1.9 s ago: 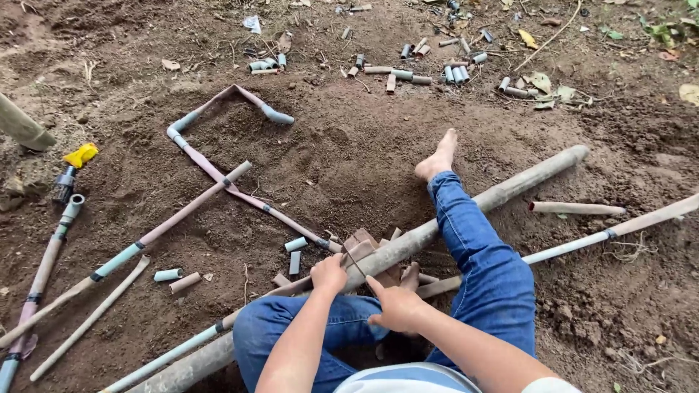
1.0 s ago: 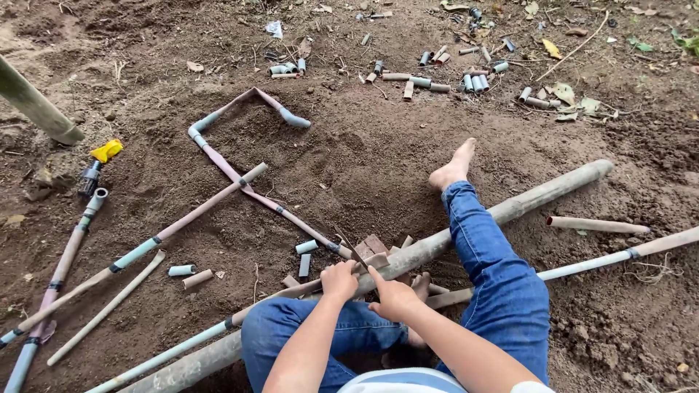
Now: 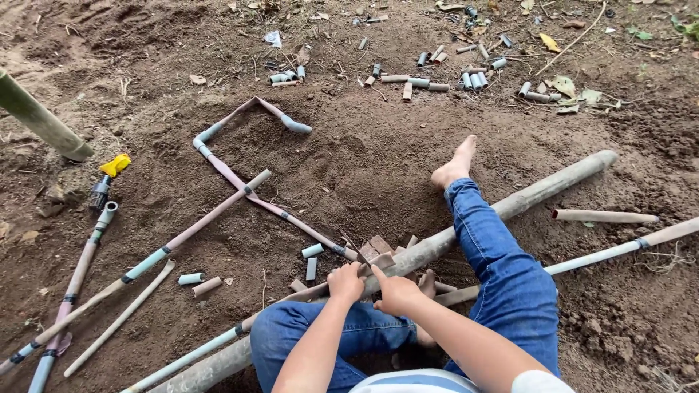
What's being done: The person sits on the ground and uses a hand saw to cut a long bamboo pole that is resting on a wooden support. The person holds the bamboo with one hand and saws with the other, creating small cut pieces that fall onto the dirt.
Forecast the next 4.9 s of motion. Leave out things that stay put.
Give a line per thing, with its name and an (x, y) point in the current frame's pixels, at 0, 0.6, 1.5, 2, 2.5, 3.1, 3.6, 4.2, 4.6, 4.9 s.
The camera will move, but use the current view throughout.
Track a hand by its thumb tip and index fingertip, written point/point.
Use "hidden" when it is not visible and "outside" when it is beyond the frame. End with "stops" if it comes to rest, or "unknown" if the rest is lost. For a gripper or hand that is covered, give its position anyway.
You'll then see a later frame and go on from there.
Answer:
thin dark hand saw blade: (360, 257) (375, 276) (364, 258) (379, 278) (357, 254) (381, 279) (367, 258) (376, 276) (371, 272) (360, 258)
long thin pipe with pale blue and brown sections: (239, 329) (239, 331) (242, 331) (241, 329) (238, 332) (253, 321) (267, 315) (251, 325) (250, 331) (242, 332)
right hand: (377, 307)/(376, 263) (401, 340)/(397, 290) (381, 316)/(382, 277) (403, 347)/(402, 297) (374, 299)/(372, 264) (402, 349)/(402, 299) (379, 307)/(378, 265) (398, 347)/(397, 294) (394, 334)/(393, 286) (375, 304)/(375, 267)

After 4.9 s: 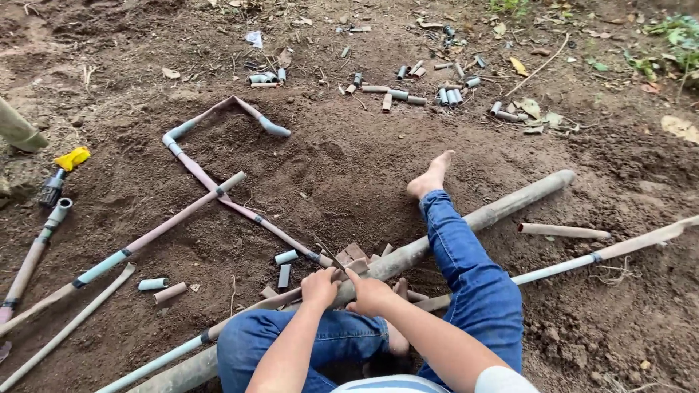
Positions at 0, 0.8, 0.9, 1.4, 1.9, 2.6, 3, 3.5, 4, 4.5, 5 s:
thin dark hand saw blade: (334, 259) (351, 281) (345, 272) (337, 261) (350, 282) (351, 281) (351, 283) (350, 282) (348, 283) (335, 261) (342, 275)
right hand: (348, 305)/(349, 268) (376, 348)/(375, 299) (366, 332)/(365, 287) (350, 321)/(356, 280) (372, 358)/(373, 307) (372, 353)/(372, 305) (369, 357)/(371, 306) (369, 357)/(370, 306) (369, 331)/(363, 298) (364, 309)/(353, 277) (360, 328)/(360, 289)

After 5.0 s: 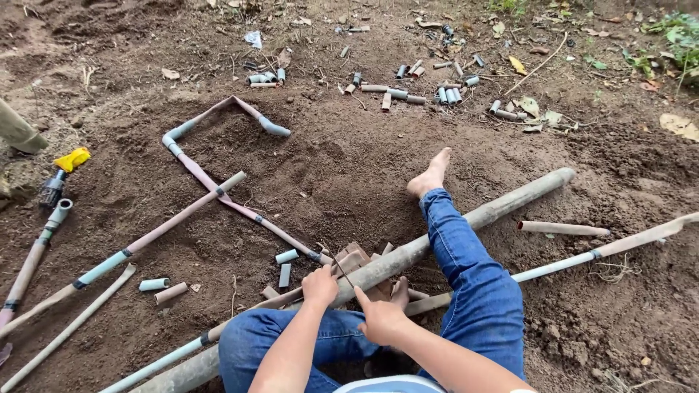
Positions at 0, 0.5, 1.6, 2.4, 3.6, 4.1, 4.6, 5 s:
right hand: (360, 324)/(360, 286) (365, 327)/(364, 288) (370, 334)/(371, 291) (359, 313)/(358, 275) (369, 327)/(369, 285) (359, 320)/(360, 279) (361, 332)/(361, 289) (372, 344)/(369, 296)

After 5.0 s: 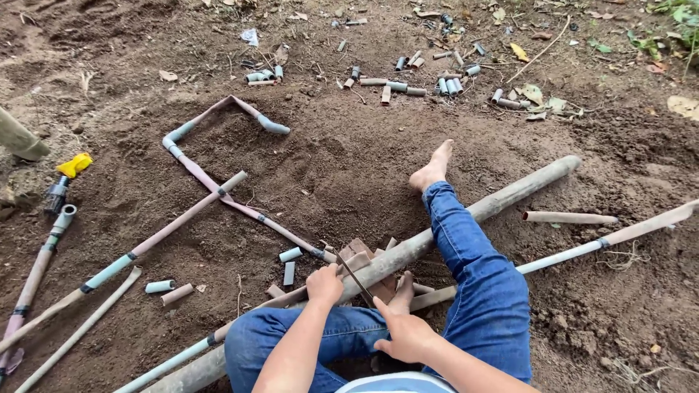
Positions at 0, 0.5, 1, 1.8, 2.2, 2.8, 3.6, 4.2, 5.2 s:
left hand: (341, 276)/(336, 274) (340, 275)/(337, 274) (335, 282)/(335, 281) (349, 276)/(346, 276) (345, 274)/(344, 271) (345, 277)/(343, 273) (347, 276)/(344, 277) stops
right hand: (381, 346)/(378, 298) (385, 347)/(381, 299) (376, 351)/(375, 304) (374, 312)/(378, 277) (378, 325)/(381, 288) (378, 326)/(380, 289) (373, 324)/(377, 288) (380, 327)/(385, 292) (386, 330)/(387, 294)

